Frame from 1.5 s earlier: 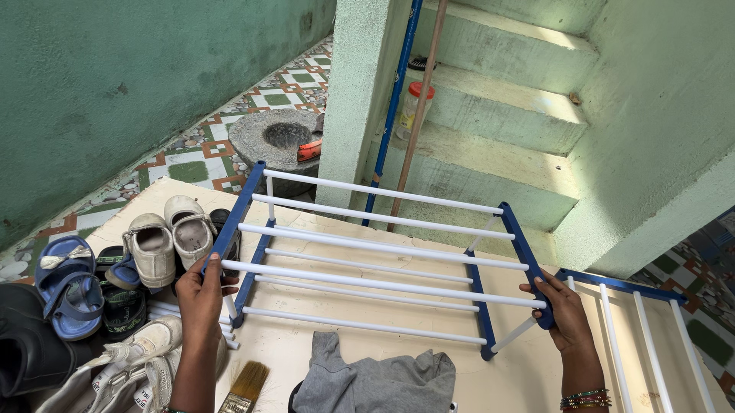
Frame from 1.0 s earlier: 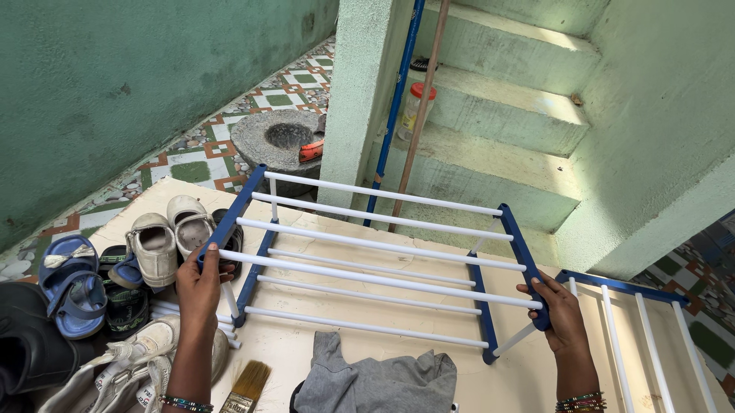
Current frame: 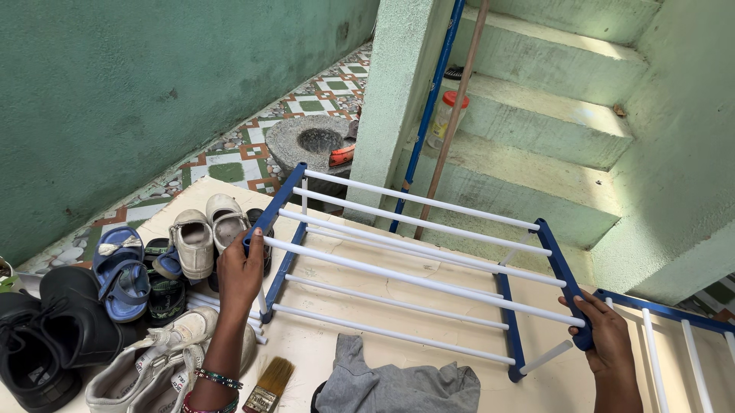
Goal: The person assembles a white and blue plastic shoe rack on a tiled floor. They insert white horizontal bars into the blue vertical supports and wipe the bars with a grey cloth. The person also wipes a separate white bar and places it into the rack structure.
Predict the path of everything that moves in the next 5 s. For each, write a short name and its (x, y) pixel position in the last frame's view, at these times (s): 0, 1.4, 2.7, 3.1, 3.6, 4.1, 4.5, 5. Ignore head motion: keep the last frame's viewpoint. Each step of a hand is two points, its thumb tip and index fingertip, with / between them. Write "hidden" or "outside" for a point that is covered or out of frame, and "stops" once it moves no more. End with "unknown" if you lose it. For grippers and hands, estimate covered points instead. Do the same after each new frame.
left hand: (258, 231)/(260, 234) (258, 239)/(264, 248) (255, 250)/(272, 262) (255, 252)/(265, 260) (259, 251)/(267, 264) (254, 248)/(274, 265) (261, 257)/(273, 267) (257, 259)/(267, 263)

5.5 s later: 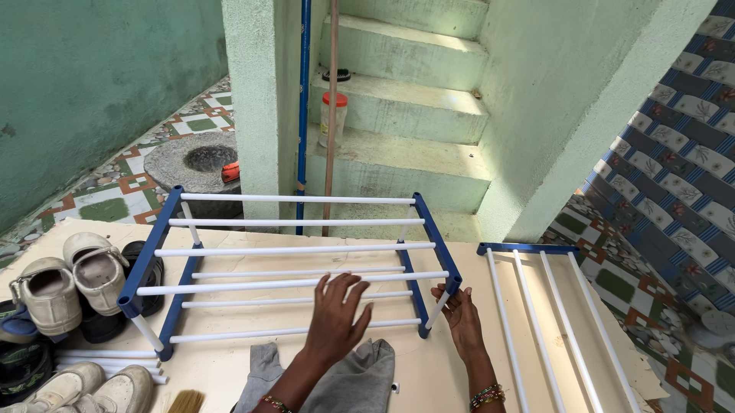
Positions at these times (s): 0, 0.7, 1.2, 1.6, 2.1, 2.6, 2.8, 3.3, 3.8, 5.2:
left hand: (369, 306)/(365, 284) (448, 291)/(457, 274) (441, 294)/(456, 275) (445, 293)/(457, 273) (445, 293)/(456, 272) (445, 300)/(457, 276) (445, 300)/(458, 274) (433, 290)/(445, 261) (437, 295)/(444, 267) (141, 276)/(153, 259)
right hand: (470, 289)/(441, 287) (463, 286)/(438, 291) (445, 304)/(451, 283) (448, 299)/(440, 291) (449, 299)/(437, 300) (446, 303)/(447, 286) (446, 305)/(449, 285) (455, 273)/(442, 276) (457, 282)/(444, 280) (468, 277)/(451, 283)

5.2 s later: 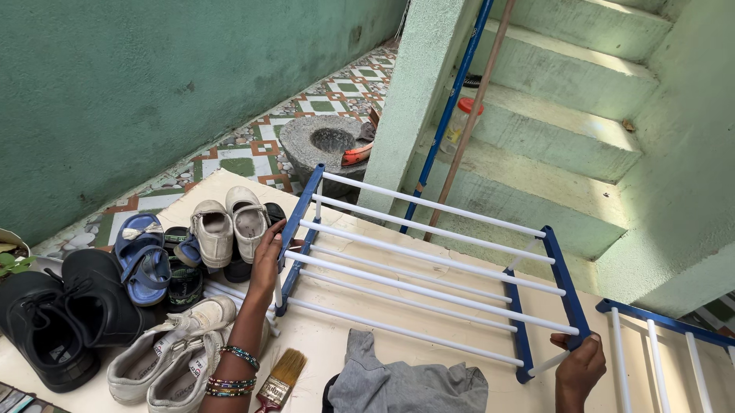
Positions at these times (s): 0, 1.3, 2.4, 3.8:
white and blue shoe rack: (416, 271) (448, 303) (436, 301) (420, 283)
left hand: (279, 236)/(289, 223) (314, 256)/(306, 253) (343, 181)/(344, 201) (310, 218)/(305, 186)
right hand: (594, 337)/(567, 335) (651, 389)/(628, 376) (596, 337)/(613, 330) (570, 240)/(561, 252)

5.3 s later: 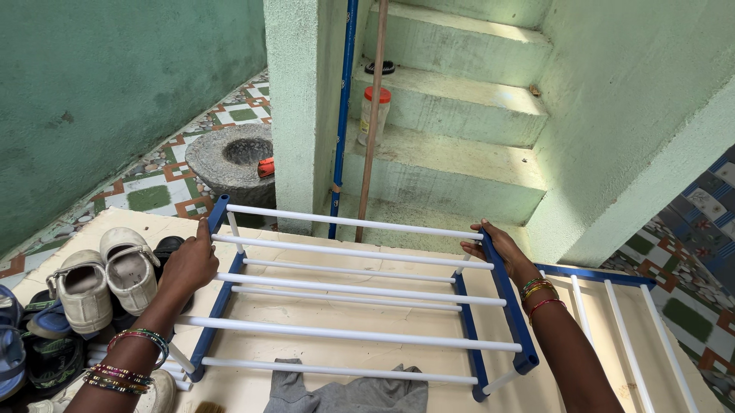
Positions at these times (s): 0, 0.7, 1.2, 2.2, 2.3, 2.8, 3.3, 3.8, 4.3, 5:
white and blue shoe rack: (354, 298) (354, 297) (345, 300) (346, 312) (356, 313) (376, 310) (381, 315) stops
grey cloth: (348, 395) (348, 395) (348, 395) (348, 395) (348, 395) (348, 395) (348, 395) (342, 402) (349, 404) (373, 386)
short white plastic rod: hidden hidden hidden hidden hidden hidden hidden hidden (148, 347) (346, 346)
left hand: (211, 251)/(200, 218) (214, 252)/(202, 220) (213, 255)/(201, 220) (202, 280)/(196, 280) (215, 278)/(212, 276) (197, 301)/(202, 300) (163, 350)/(170, 343) (169, 340)/(179, 328) (170, 342)/(177, 333) (346, 350)/(351, 326)
right hand: (485, 221)/(472, 230) (478, 219)/(479, 228) (474, 260)/(497, 241) (513, 303)/(520, 299) (525, 307)/(533, 304) (539, 312)/(548, 314) (359, 403)/(354, 391) outside/(337, 398) (421, 402)/(432, 393) (407, 376)/(406, 371)

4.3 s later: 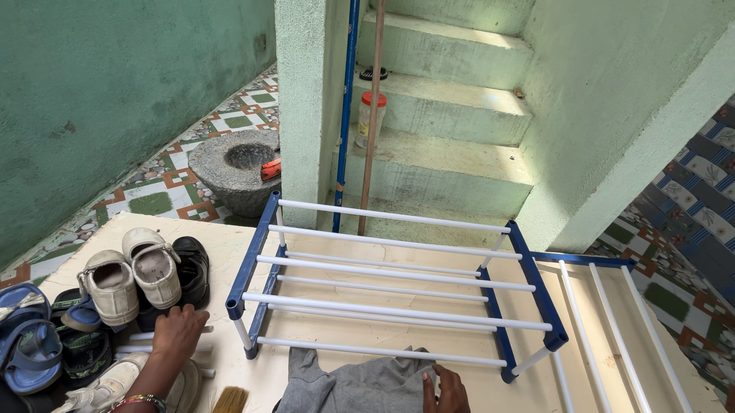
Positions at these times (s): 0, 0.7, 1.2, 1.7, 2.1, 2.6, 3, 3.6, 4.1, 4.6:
grey cloth: (358, 384) (383, 360) (384, 342) (370, 322) (371, 321) (368, 326) (374, 322) (352, 349) (349, 351) (348, 360)
short white plastic rod: (172, 333) (362, 315) (380, 321) (355, 308) (358, 325) (365, 304) (376, 306) (352, 319) (354, 309) (346, 272)
left hand: (192, 328)/(198, 319) (363, 318)/(367, 298) (381, 321)/(378, 321) (351, 319)/(348, 314) (352, 320)/(349, 326) (360, 320)/(353, 324) (365, 323)/(359, 325) (358, 269)/(363, 274) (347, 260)/(358, 264) (341, 255)/(357, 275)
right hand: (427, 376)/(436, 368) (415, 345)/(415, 341) (413, 296)/(413, 298) (397, 272)/(399, 270) (400, 277)/(401, 272) (396, 282)/(396, 279) (409, 279)/(407, 276) (357, 313)/(362, 312) (363, 321)/(364, 320) (361, 342)/(366, 343)

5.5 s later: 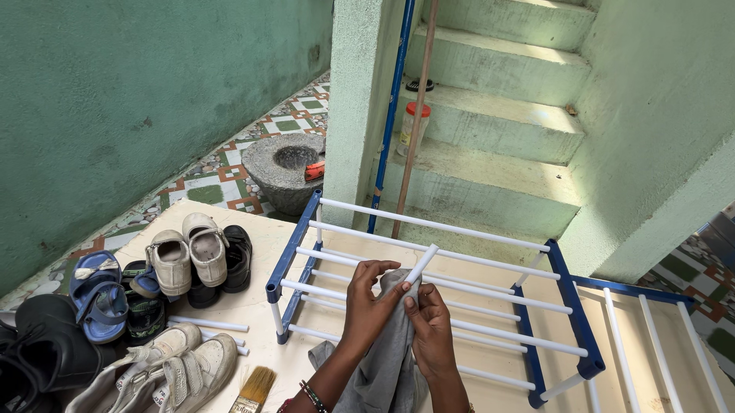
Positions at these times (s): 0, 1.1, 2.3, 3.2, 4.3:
grey cloth: (388, 350) (413, 339) (424, 340) (417, 347) (404, 354)
short white plastic rod: (409, 280) (412, 305) (408, 294) (373, 260) (384, 259)
left hand: (408, 285)/(399, 272) (393, 322)/(395, 310) (394, 299)/(398, 297) (372, 255)/(376, 258) (387, 258)/(387, 253)
right hand: (407, 299)/(409, 296) (455, 290)/(459, 286) (464, 291)/(468, 287) (449, 299)/(456, 294) (434, 311)/(435, 305)

